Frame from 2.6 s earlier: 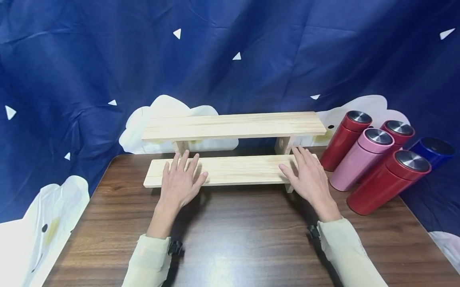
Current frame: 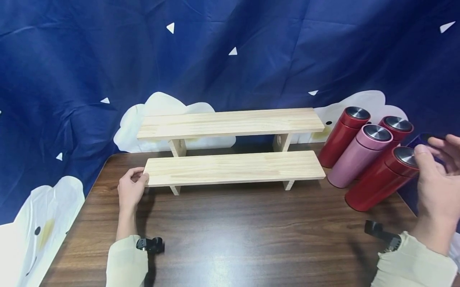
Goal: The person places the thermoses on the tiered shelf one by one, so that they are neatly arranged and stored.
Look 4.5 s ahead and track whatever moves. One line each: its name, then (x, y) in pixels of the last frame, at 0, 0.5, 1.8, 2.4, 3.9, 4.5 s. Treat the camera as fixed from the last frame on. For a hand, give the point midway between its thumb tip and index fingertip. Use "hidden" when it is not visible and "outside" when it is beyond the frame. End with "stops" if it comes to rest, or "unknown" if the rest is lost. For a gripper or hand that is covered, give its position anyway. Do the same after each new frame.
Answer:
red thermos with steel lid: (385, 179) (385, 179) (384, 179) (384, 178) (379, 163) (373, 149)
right hand: (436, 144) (443, 159) (385, 186) (376, 192) (363, 177) (349, 163)

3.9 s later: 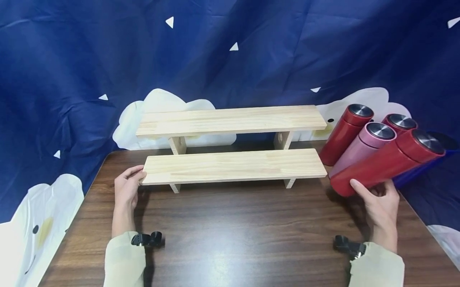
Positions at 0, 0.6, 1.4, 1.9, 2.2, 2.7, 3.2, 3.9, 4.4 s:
red thermos with steel lid: (385, 163) (379, 150) (334, 136) (320, 128) (309, 124) (294, 116) (282, 108) (254, 94) (236, 86)
right hand: (365, 176) (352, 162) (313, 147) (300, 141) (290, 137) (277, 131) (266, 124) (242, 113) (230, 106)

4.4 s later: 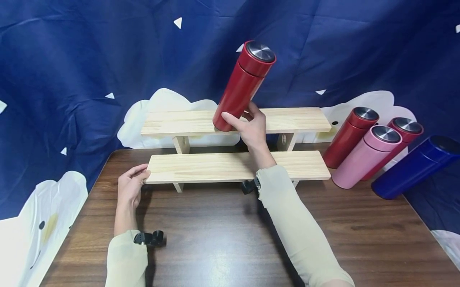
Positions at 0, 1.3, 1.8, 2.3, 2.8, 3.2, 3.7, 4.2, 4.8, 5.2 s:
red thermos with steel lid: (242, 87) (204, 82) stops
right hand: (235, 106) (210, 99) (209, 99) (218, 102) (251, 104) (273, 105) (303, 106) (341, 105) (378, 111) (403, 117)

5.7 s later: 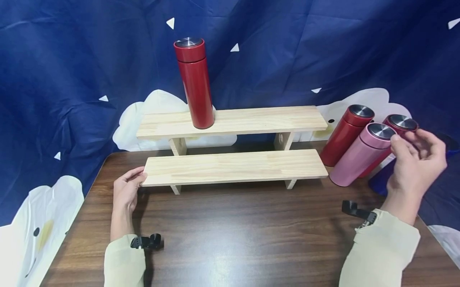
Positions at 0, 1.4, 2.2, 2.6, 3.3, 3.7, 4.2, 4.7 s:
pink thermos with steel lid: (361, 155) (363, 155) (362, 154) (363, 154) (372, 147) (375, 142) (371, 137) (359, 133)
right hand: (407, 134) (357, 171) (352, 169) (352, 169) (352, 164) (352, 158) (344, 153) (333, 149)

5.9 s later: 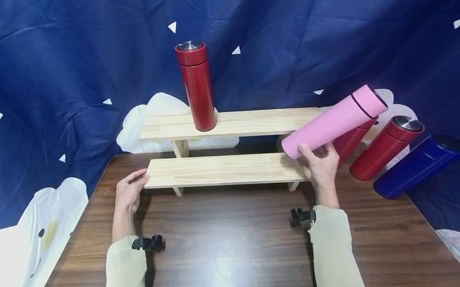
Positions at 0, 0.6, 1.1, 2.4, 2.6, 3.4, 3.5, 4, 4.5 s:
pink thermos with steel lid: (333, 123) (321, 115) (312, 105) (272, 83) (265, 82) (243, 81) stops
right hand: (311, 139) (299, 133) (290, 126) (262, 109) (257, 106) (246, 104) stops

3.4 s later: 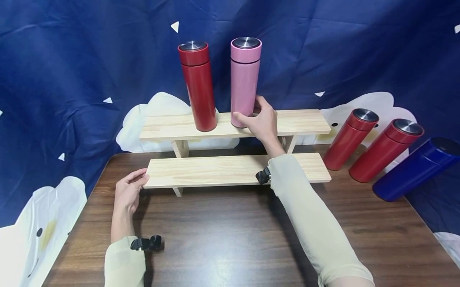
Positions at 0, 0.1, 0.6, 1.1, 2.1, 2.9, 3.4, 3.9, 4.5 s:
right hand: (248, 105) (247, 105) (248, 104) (248, 105) (263, 108) (293, 112) (307, 117) (327, 120) (358, 123)

